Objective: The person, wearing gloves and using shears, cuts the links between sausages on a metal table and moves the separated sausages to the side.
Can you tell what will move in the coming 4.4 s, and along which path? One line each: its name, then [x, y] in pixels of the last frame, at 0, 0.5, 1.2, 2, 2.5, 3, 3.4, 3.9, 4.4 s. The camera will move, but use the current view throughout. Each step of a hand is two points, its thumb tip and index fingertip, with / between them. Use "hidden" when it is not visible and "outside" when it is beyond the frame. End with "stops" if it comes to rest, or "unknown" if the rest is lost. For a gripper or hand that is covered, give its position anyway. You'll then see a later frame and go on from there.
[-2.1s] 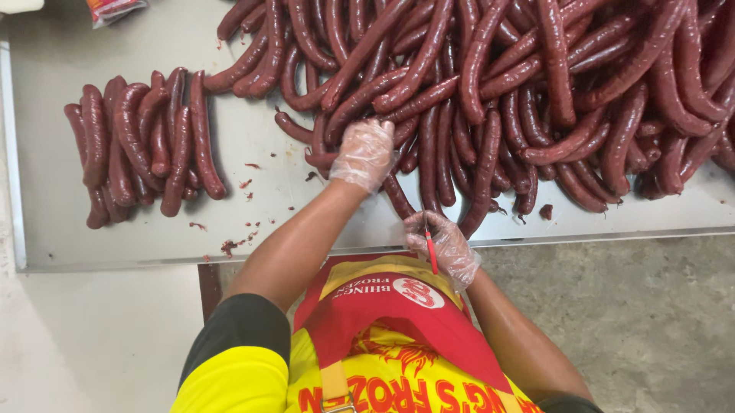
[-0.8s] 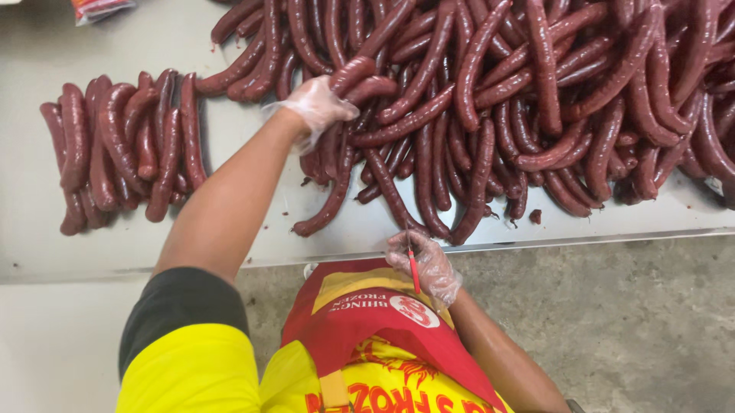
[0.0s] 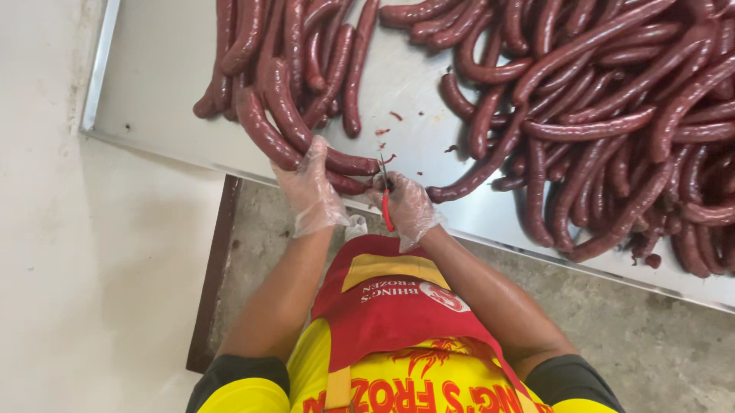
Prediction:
red-handled shears: [386, 200] [394, 221] [388, 226] [382, 196] [383, 217] [404, 216] [363, 222] [370, 210] [405, 234]
pair of curved red sausages: [294, 140] [305, 144] [325, 125] [345, 191] [346, 208] [340, 207] [332, 207] [326, 213] [297, 162]
left hand: [322, 144]/[282, 132] [307, 139]/[287, 124] [318, 123]/[319, 112] [314, 203]/[335, 199] [323, 223]/[340, 203] [312, 221]/[337, 198] [292, 222]/[329, 209] [296, 224]/[347, 206] [273, 165]/[306, 129]
right hand: [370, 196]/[379, 190] [373, 211]/[377, 211] [365, 220]/[369, 215] [369, 186]/[379, 167] [364, 202]/[371, 199] [382, 201]/[387, 203] [363, 192]/[358, 182] [359, 203]/[352, 202] [386, 222]/[390, 217]

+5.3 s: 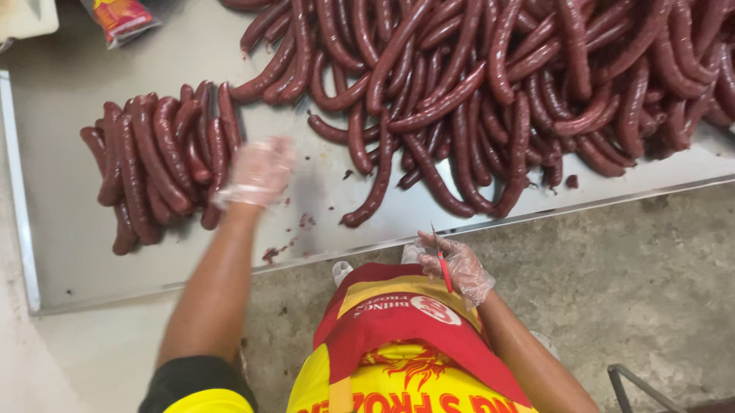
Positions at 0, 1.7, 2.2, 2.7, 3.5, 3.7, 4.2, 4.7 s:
red-handled shears: [442, 262] [483, 198] [480, 200] [462, 214] [488, 214] [492, 216] [450, 159] [388, 140]
pair of long red sausages: hidden hidden outside outside [435, 28] [426, 29] [346, 118] [281, 152]
left hand: [291, 152]/[281, 145] outside outside unknown
right hand: [420, 259]/[419, 234] [462, 189]/[462, 171] [463, 188]/[465, 174] [449, 199]/[451, 187] [471, 201]/[472, 184] [475, 205]/[475, 189] [431, 155]/[428, 158] [366, 144]/[364, 149]

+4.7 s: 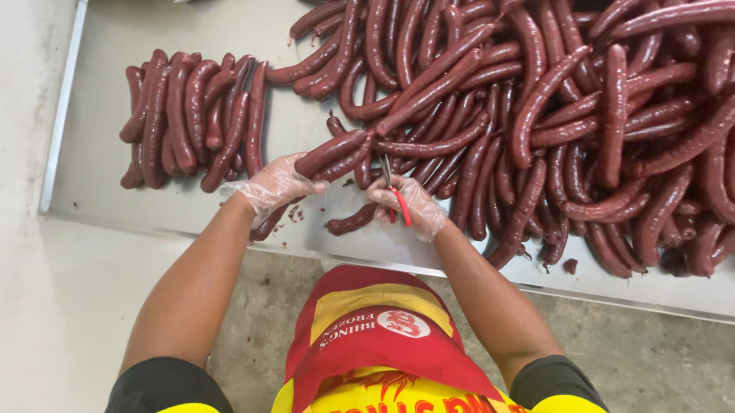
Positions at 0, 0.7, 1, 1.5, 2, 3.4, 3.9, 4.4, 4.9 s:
red-handled shears: [395, 195] [385, 200] [393, 225] [385, 222] [392, 211] [369, 217] [342, 211] [339, 225] [343, 220]
pair of long red sausages: [289, 181] [292, 185] [299, 181] [293, 183] [296, 180] [241, 128] [261, 158] [264, 162] [273, 170]
left hand: [327, 190]/[331, 166] [317, 199]/[324, 177] [297, 186]/[323, 174] [290, 187]/[317, 175] [297, 185]/[323, 174] [238, 115]/[247, 102] [235, 140]/[255, 115] [230, 146]/[245, 115] [251, 153]/[266, 135]
right hand: [372, 194]/[371, 196] [364, 192]/[369, 199] [373, 224]/[378, 226] [367, 214]/[370, 217] [371, 209]/[375, 212] [345, 211]/[348, 202] [313, 212]/[315, 210] [309, 221]/[315, 217] [321, 208]/[320, 216]

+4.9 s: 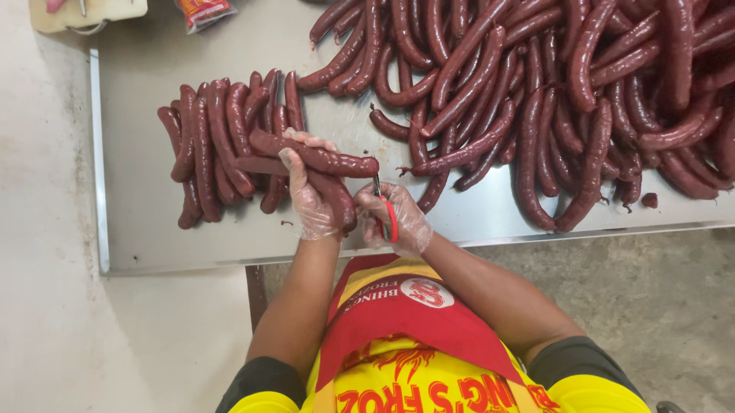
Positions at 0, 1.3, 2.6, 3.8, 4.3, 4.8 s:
red-handled shears: [385, 206] [381, 183] [447, 240] [531, 265] [524, 247] [468, 231]
pair of long red sausages: [310, 168] [273, 168] [171, 114] [257, 119] stops
pair of dark red sausages: hidden hidden hidden [459, 96] [450, 150] [380, 125]
left hand: [286, 154]/[296, 135] [286, 140]/[271, 154] [206, 127]/[167, 93] [462, 94]/[455, 82] [465, 158]/[455, 134] [381, 99]/[375, 98]
right hand: [362, 198]/[361, 206] [371, 178]/[377, 163] [421, 233]/[421, 223] [511, 255]/[513, 241] [504, 238]/[503, 218] [457, 221]/[440, 227]

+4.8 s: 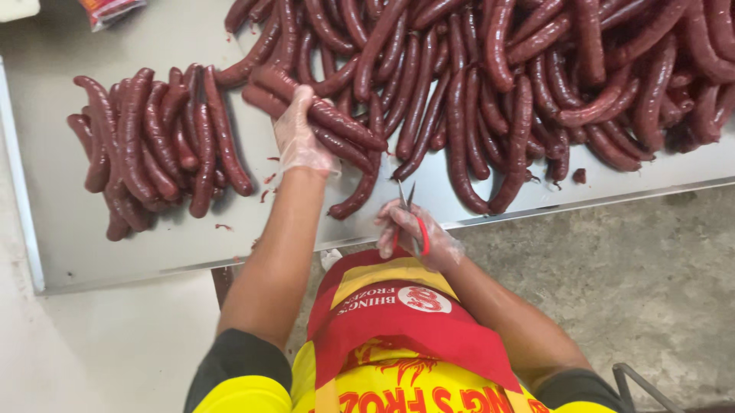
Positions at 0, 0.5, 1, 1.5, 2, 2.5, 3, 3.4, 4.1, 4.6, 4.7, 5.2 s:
red-handled shears: [410, 220] [355, 211] [336, 223] [340, 251] [321, 248] [330, 251] [344, 240] [350, 236] [357, 230] [401, 230] [417, 225] [438, 230]
pair of dark red sausages: [315, 118] [274, 160] [255, 179] [234, 174] [216, 182] [205, 172] [166, 148] [150, 165] stops
single straight red sausage: hidden hidden hidden hidden hidden hidden hidden [178, 162] [203, 147] stops
sausage casing scraps: [293, 220] [293, 220] [293, 220] [293, 220] [293, 220] [293, 220] [293, 220] [293, 220] [293, 220] [267, 226] [266, 223] [264, 209]
left hand: [308, 91]/[304, 91] [252, 141]/[271, 144] [248, 157]/[262, 156] [229, 152]/[247, 139] [212, 161]/[236, 138] [213, 151]/[225, 126] [225, 124]/[158, 71] [257, 161]/[262, 142] [270, 174]/[275, 155] [313, 159]/[319, 148] [336, 168]/[342, 166] [358, 178]/[357, 175]
right hand: [397, 212]/[383, 218] [343, 197]/[341, 216] [321, 209]/[318, 231] [317, 251]/[324, 255] [295, 251]/[301, 256] [314, 239]/[311, 249] [321, 238]/[326, 235] [325, 241]/[331, 235] [332, 234]/[334, 228] [380, 227]/[376, 222] [398, 222]/[393, 217] [421, 225]/[415, 219]

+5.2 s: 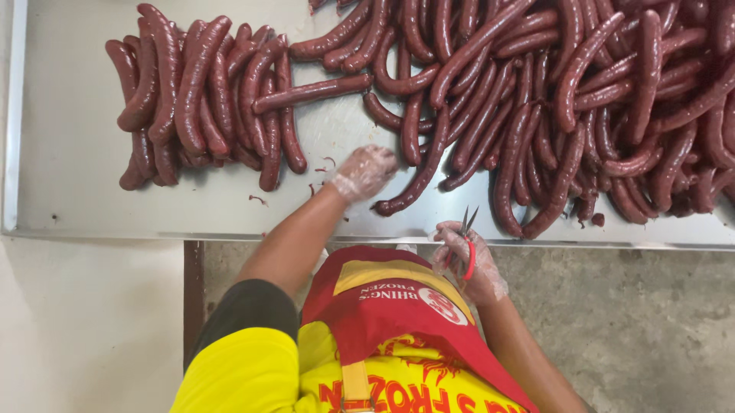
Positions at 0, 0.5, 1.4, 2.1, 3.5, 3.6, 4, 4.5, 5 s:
red-handled shears: [466, 243] [459, 228] [428, 221] [445, 238] [451, 226] [451, 227] [437, 253] [443, 244] [417, 234]
single straight red sausage: [312, 92] [312, 92] [312, 92] [312, 92] [312, 92] [312, 92] [312, 92] [272, 86] [258, 98]
sausage casing scraps: [322, 181] [312, 193] [296, 212] [308, 205] [329, 220] stops
left hand: [388, 173]/[387, 170] [355, 183]/[338, 149] [287, 214]/[284, 200] [319, 197]/[324, 187] [327, 206]/[339, 198] [310, 207]/[322, 196] [311, 191]/[312, 181] [292, 94]/[292, 76] [298, 120]/[297, 96]
right hand: [452, 235]/[443, 227] [447, 218]/[436, 214] [409, 213]/[400, 209] [428, 229]/[421, 223] [431, 225]/[424, 221] [431, 226]/[424, 222] [413, 249]/[411, 233] [420, 240]/[423, 217] [394, 230]/[396, 211]

